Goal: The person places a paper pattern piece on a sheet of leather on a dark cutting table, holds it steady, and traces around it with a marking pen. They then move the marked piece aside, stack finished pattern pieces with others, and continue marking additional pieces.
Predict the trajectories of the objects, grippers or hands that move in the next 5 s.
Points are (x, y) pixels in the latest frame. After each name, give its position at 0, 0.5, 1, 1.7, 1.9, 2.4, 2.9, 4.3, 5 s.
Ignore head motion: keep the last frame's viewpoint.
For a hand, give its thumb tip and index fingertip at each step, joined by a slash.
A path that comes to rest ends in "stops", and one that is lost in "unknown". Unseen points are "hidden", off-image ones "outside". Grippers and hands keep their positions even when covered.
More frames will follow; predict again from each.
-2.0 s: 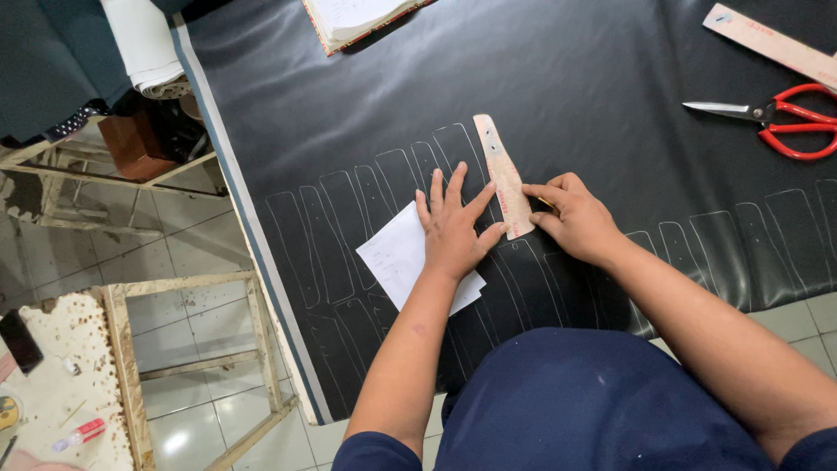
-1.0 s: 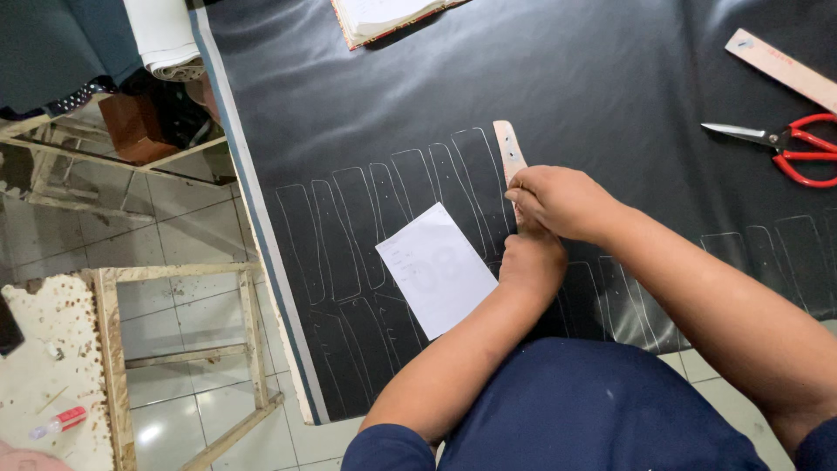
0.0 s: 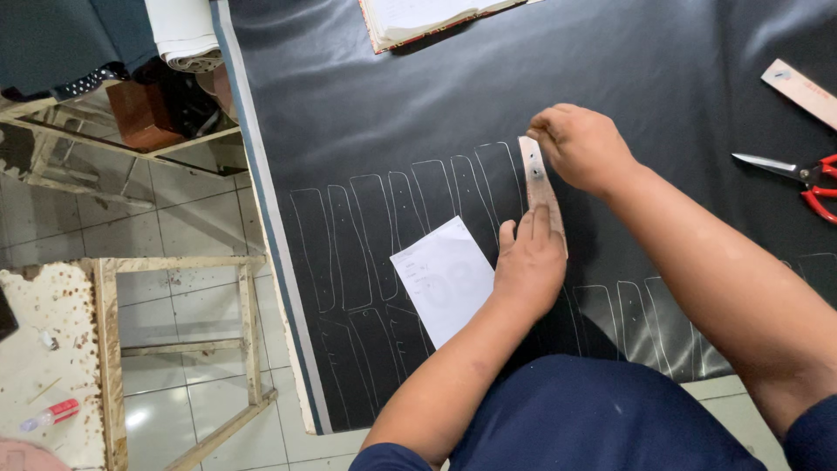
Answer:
tapered beige paper pattern piece: (541, 195) (543, 199) (545, 203) (543, 199) (545, 201) (544, 202) (545, 200) (596, 227) (579, 210)
thin gold marking pen: (534, 128) (576, 239) (577, 262) (548, 229) (560, 188) (550, 171) (562, 165) (636, 236) (605, 231)
left hand: (553, 250)/(549, 237) (544, 250)/(543, 242) (541, 245)/(540, 196) (518, 214)/(539, 201) (538, 229)/(538, 203) (537, 231)/(538, 204) (564, 239)/(535, 200) (586, 224)/(585, 219) (575, 258)/(564, 203)
right hand: (533, 132)/(536, 128) (580, 243)/(578, 236) (577, 268)/(576, 260) (548, 234)/(549, 226) (562, 191)/(562, 185) (554, 173)/(550, 166) (572, 154)/(569, 156) (622, 248)/(607, 254) (595, 244)/(595, 224)

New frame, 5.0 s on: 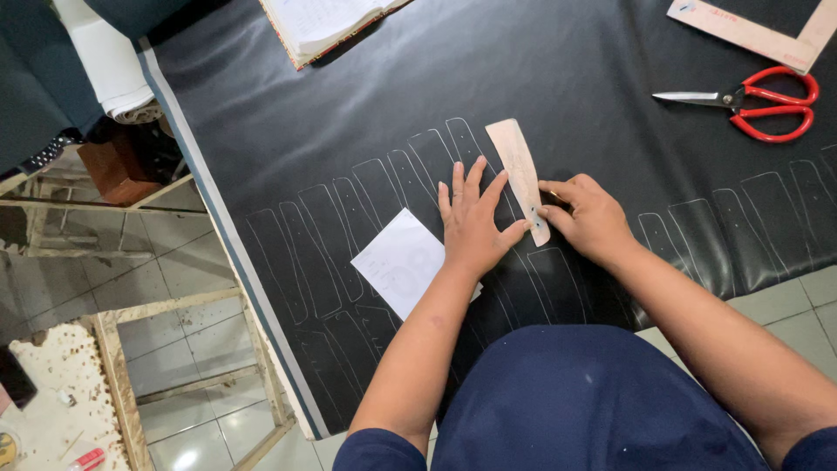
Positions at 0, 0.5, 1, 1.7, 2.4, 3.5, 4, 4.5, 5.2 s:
thin gold marking pen: (552, 195) (555, 200) (553, 198) (552, 199) (547, 184) (488, 127) (511, 113) (543, 170) (549, 244)
left hand: (527, 226)/(505, 175) (525, 226)/(503, 175) (526, 226)/(504, 175) (528, 226)/(505, 176) (532, 225)/(532, 198) (537, 221)/(532, 206) (535, 215)/(530, 190) (533, 221)/(530, 201) (534, 230)/(528, 189)
right hand: (544, 209)/(542, 189) (545, 211)/(539, 186) (545, 211)/(539, 185) (545, 212)/(538, 185) (544, 195)/(536, 179) (485, 129)/(490, 124) (509, 110)/(512, 106) (545, 173)/(547, 166) (554, 250)/(554, 243)

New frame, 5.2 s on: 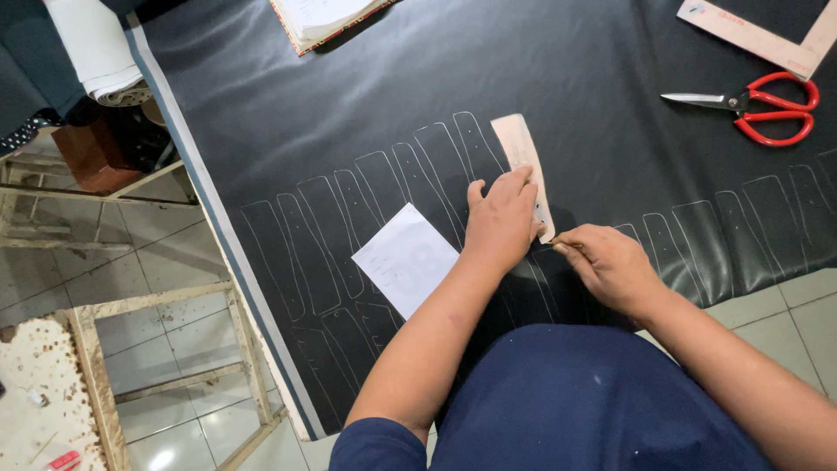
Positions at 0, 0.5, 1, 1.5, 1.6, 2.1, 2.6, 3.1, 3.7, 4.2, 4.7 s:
tapered beige paper pattern piece: (531, 174) (531, 175) (531, 175) (529, 176) (527, 175) (522, 170) (519, 170) (510, 170) (483, 174) stops
thin gold marking pen: (555, 242) (543, 211) (547, 205) (558, 223) (563, 217) hidden hidden hidden hidden outside outside
left hand: (538, 228)/(534, 186) (517, 199)/(532, 187) (525, 199)/(532, 189) (521, 203)/(531, 188) (521, 205)/(531, 187) (518, 211)/(527, 183) (529, 215)/(527, 182) (521, 213)/(521, 184) (511, 216)/(495, 187) stops
right hand: (560, 249)/(559, 242) (547, 220)/(544, 212) (556, 207)/(555, 200) (561, 224)/(558, 219) (577, 218)/(573, 215) (591, 307)/(582, 282) (626, 285)/(632, 251) (682, 263)/(692, 230) (752, 236)/(756, 205) (832, 206)/(833, 180) outside

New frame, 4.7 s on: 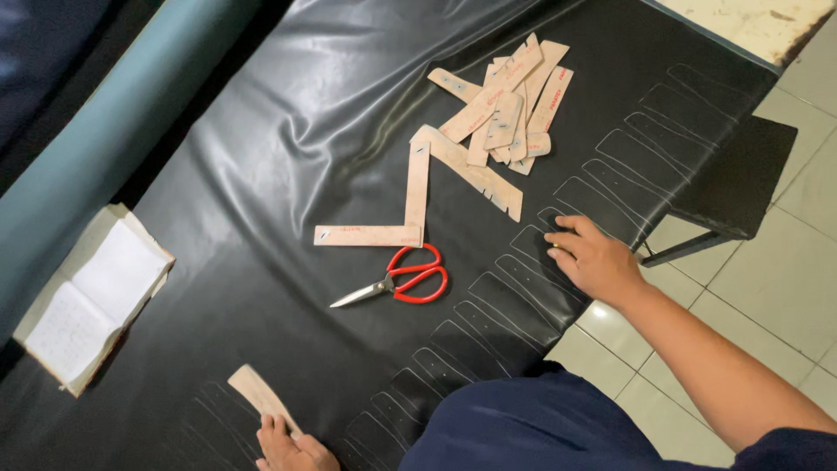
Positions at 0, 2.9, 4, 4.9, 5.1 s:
left hand: (300, 433)/(272, 414) outside (214, 459)/(192, 460) (245, 434)/(222, 425) (245, 433)/(222, 424)

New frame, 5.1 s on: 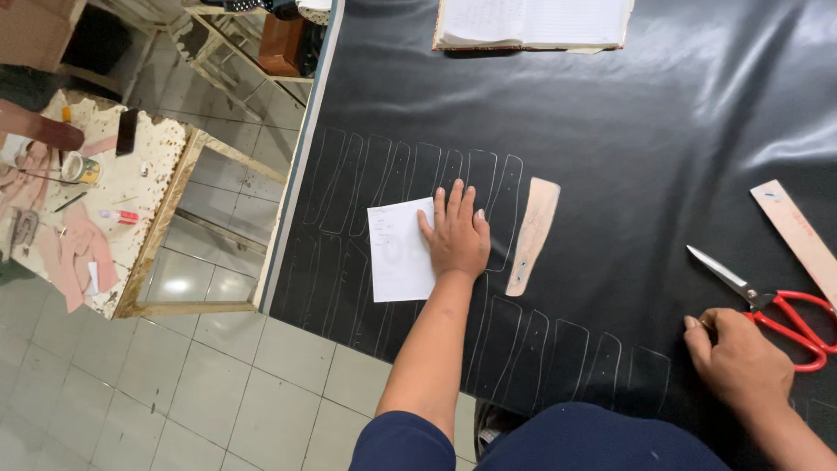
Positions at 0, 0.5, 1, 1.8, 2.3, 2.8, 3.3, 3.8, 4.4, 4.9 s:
tapered beige paper pattern piece: (534, 235) (534, 235) (533, 237) (615, 237) (593, 233) (588, 251) (569, 253) stops
thin gold marking pen: hidden (570, 292) hidden hidden hidden hidden (591, 292) stops
left hand: (479, 216)/(471, 189) (482, 217)/(473, 191) (485, 218)/(476, 191) (483, 215)/(474, 188) (523, 257)/(524, 222) (537, 282)/(543, 237) (538, 292)/(555, 249) stops
right hand: (688, 323)/(708, 328) (559, 308)/(572, 279) (525, 278)/(540, 254) (603, 287)/(636, 260) (614, 271)/(623, 264) (596, 294)/(610, 272) (572, 306)/(579, 269) stops

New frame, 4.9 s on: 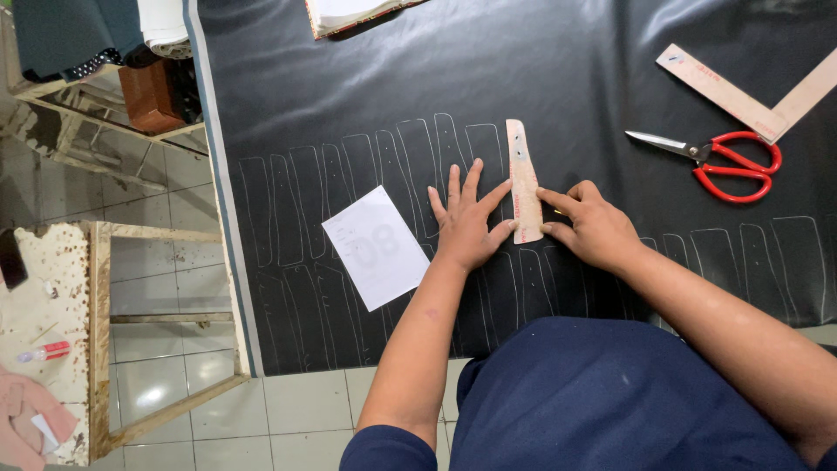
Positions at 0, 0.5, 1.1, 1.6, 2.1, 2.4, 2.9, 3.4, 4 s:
thin gold marking pen: (557, 211) (557, 210) (530, 217) (508, 222) (509, 121) (509, 113) (523, 115) (553, 222) (533, 245)
right hand: (546, 230)/(541, 193) (546, 230)/(541, 192) (526, 182)/(526, 177) (506, 232)/(509, 227) (500, 122)/(504, 120) (499, 111)/(503, 111) (515, 116)/(517, 116) (556, 226)/(554, 219) (536, 253)/(531, 245)

